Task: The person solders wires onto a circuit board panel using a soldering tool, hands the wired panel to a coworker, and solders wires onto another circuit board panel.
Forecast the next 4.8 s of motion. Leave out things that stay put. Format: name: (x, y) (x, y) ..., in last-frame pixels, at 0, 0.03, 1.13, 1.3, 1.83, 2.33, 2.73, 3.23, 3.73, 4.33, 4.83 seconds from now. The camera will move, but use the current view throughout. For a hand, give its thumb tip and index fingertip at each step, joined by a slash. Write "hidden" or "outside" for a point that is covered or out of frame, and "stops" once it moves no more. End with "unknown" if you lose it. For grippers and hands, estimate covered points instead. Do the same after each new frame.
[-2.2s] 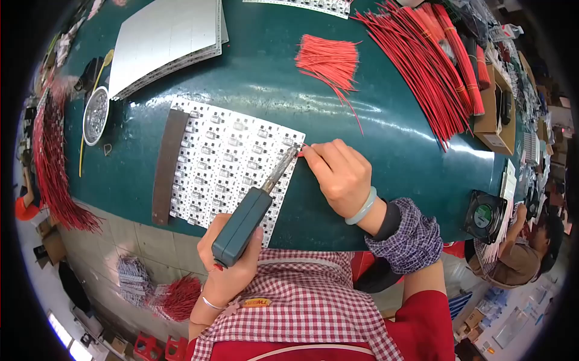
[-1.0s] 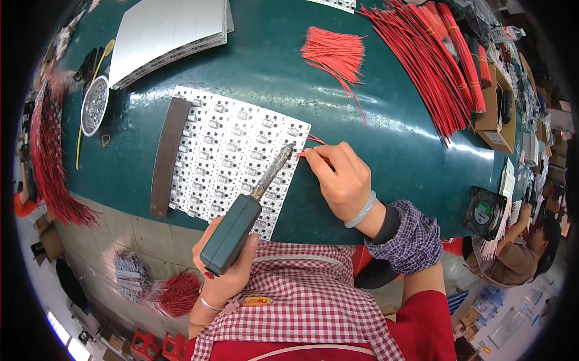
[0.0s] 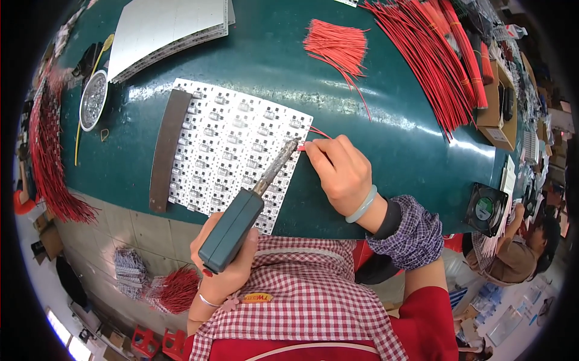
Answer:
dark green soldering gun: (236, 223) (236, 223) (232, 232) (231, 232) (239, 232) (241, 232) (234, 237) (228, 236) (237, 235) (240, 233) (230, 242)
small bunch of short red wires: (302, 148) (302, 148) (300, 151) (300, 152) (299, 161) (298, 160) (300, 161) (318, 196) (296, 167) (298, 166) (298, 172)
left hand: (251, 233)/(243, 222) (251, 233)/(243, 221) (248, 238)/(241, 228) (247, 238)/(239, 227) (250, 241)/(242, 232) (250, 241)/(245, 236) (246, 244)/(239, 233) (243, 243)/(235, 230) (248, 244)/(242, 234) (249, 241)/(244, 238) (244, 248)/(237, 237)
right hand: (318, 158)/(311, 144) (319, 159)/(311, 144) (317, 162)/(311, 148) (316, 163)/(313, 151) (314, 171)/(306, 161) (313, 170)/(306, 160) (316, 174)/(309, 160) (337, 199)/(332, 190) (310, 172)/(305, 165) (313, 174)/(305, 165) (315, 181)/(309, 172)

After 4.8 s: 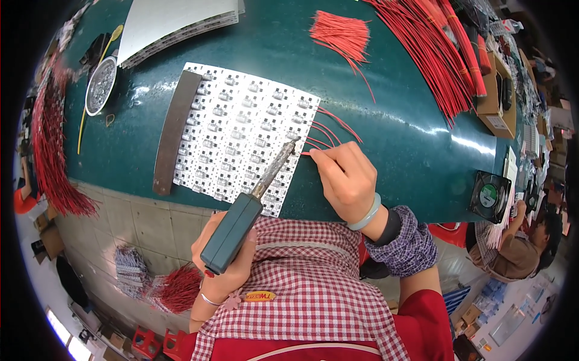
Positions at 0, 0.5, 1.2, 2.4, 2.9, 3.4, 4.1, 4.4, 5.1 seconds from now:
dark green soldering gun: (235, 226) (241, 228) (238, 232) (241, 232) (241, 234) (232, 241) (240, 238) (233, 243) (225, 239)
small bunch of short red wires: (306, 153) (303, 156) (301, 156) (301, 156) (301, 162) (301, 168) (300, 166) (299, 166) (357, 190)
left hand: (250, 233)/(243, 220) (253, 235)/(243, 223) (249, 239)/(243, 231) (251, 240)/(245, 229) (251, 241)/(246, 231) (247, 246)/(239, 234) (250, 247)/(245, 242) (246, 250)/(240, 242) (244, 247)/(234, 235)

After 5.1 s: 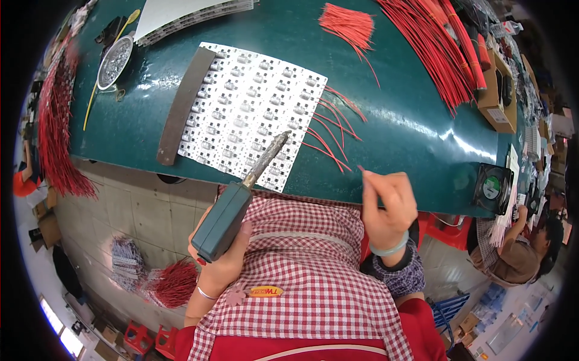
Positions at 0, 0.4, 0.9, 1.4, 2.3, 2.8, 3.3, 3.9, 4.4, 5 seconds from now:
dark green soldering gun: (226, 216) (233, 222) (240, 218) (202, 227) (183, 183) (184, 185) (188, 191) (217, 134) (224, 141) (246, 143)
small bunch of short red wires: (362, 169) (303, 151) (304, 150) (304, 149) hidden hidden hidden hidden hidden hidden
small bunch of short red wires: hidden hidden hidden hidden hidden (364, 44) (355, 72) (330, 37) (343, 86) (291, 139)
left hand: (245, 226)/(236, 212) (245, 232)/(240, 220) (246, 225)/(243, 218) (228, 227)/(218, 215) (212, 190)/(193, 169) (213, 191)/(195, 171) (216, 197)/(198, 178) (262, 152)/(244, 128) (276, 163)/(256, 136) (289, 165)/(268, 140)
right hand: (365, 177)/(366, 172) (314, 161)/(311, 152) (314, 161)/(311, 152) (314, 160)/(311, 151) (357, 56)/(361, 49) (367, 50)/(368, 46) (375, 68)/(369, 63) (331, 53)/(316, 47) (335, 103)/(325, 92) (311, 149)/(302, 135)

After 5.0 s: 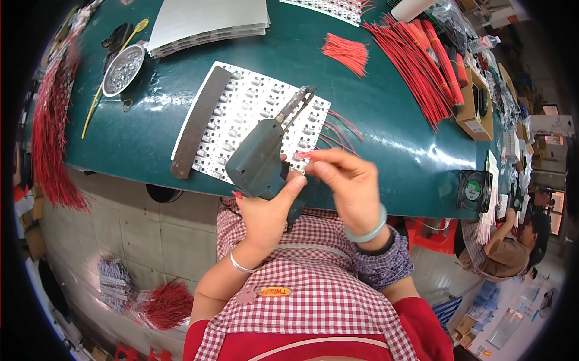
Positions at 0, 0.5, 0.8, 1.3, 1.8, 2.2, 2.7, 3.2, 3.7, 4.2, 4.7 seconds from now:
dark green soldering gun: (260, 159) (221, 189) (211, 207) (231, 239) (244, 237) (245, 236) (233, 242) (236, 243) (245, 241) (232, 247) (235, 250)
small bunch of short red wires: (303, 155) (367, 135) (370, 135) (306, 184) (308, 185) (308, 185) (309, 186) (303, 183) (302, 181) (300, 181) (300, 190)
left hand: (300, 178)/(280, 156) (263, 206)/(242, 181) (248, 225)/(231, 198) (249, 248)/(238, 235) (256, 245)/(249, 235) (256, 241)/(249, 234) (248, 248)/(240, 238) (248, 250)/(242, 238) (255, 247)/(247, 235) (246, 254)/(241, 244) (247, 256)/(242, 246)
right hand: (321, 163)/(313, 151) (379, 135)/(379, 136) (381, 144)/(377, 140) (321, 184)/(316, 176) (325, 189)/(318, 178) (325, 187)/(317, 176) (325, 190)/(319, 177) (320, 192)/(312, 181) (317, 190)/(311, 179) (316, 188)/(310, 179) (315, 200)/(310, 189)

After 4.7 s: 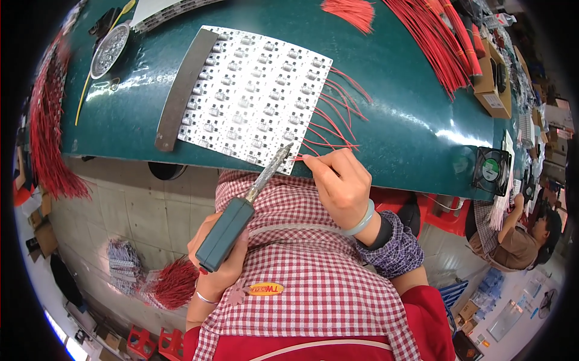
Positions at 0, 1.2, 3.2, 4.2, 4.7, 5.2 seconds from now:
dark green soldering gun: (229, 227) (229, 235) (233, 233) (230, 241) (233, 239) (221, 247)
small bunch of short red wires: (299, 159) (299, 161) (298, 162) (295, 170) stops
left hand: (243, 233)/(236, 222) (240, 237)/(235, 228) (242, 238)/(238, 231) (241, 245)/(235, 236) (243, 245)/(238, 240) (237, 248)/(230, 239)
right hand: (317, 171)/(311, 158) (318, 168)/(309, 160) (317, 170)/(310, 161) (313, 179)/(305, 173) stops

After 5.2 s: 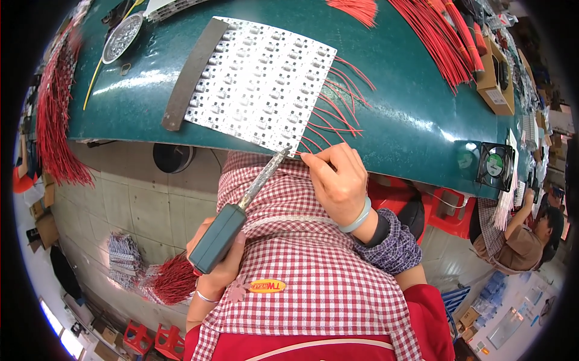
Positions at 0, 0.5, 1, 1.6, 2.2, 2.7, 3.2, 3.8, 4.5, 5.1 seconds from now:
dark green soldering gun: (222, 233) (231, 230) (222, 235) (186, 233) (180, 212) (189, 191) (185, 160) (186, 104) (127, 93) (93, 59)
left hand: (238, 235)/(231, 225) (243, 234)/(237, 224) (239, 237)/(233, 230) (212, 230)/(195, 212) (205, 205)/(189, 186) (216, 187)/(200, 169) (211, 159)/(197, 139) (230, 111)/(207, 87) (296, 181)/(313, 148) (306, 208)/(294, 203)
right hand: (313, 166)/(309, 156) (314, 167)/(311, 157) (317, 166)/(309, 158) (303, 165)/(296, 146) (303, 154)/(299, 115) (315, 130)/(315, 89) (320, 110)/(322, 68) (240, 157)/(226, 122) (187, 134)/(180, 100) (135, 103)/(148, 72)

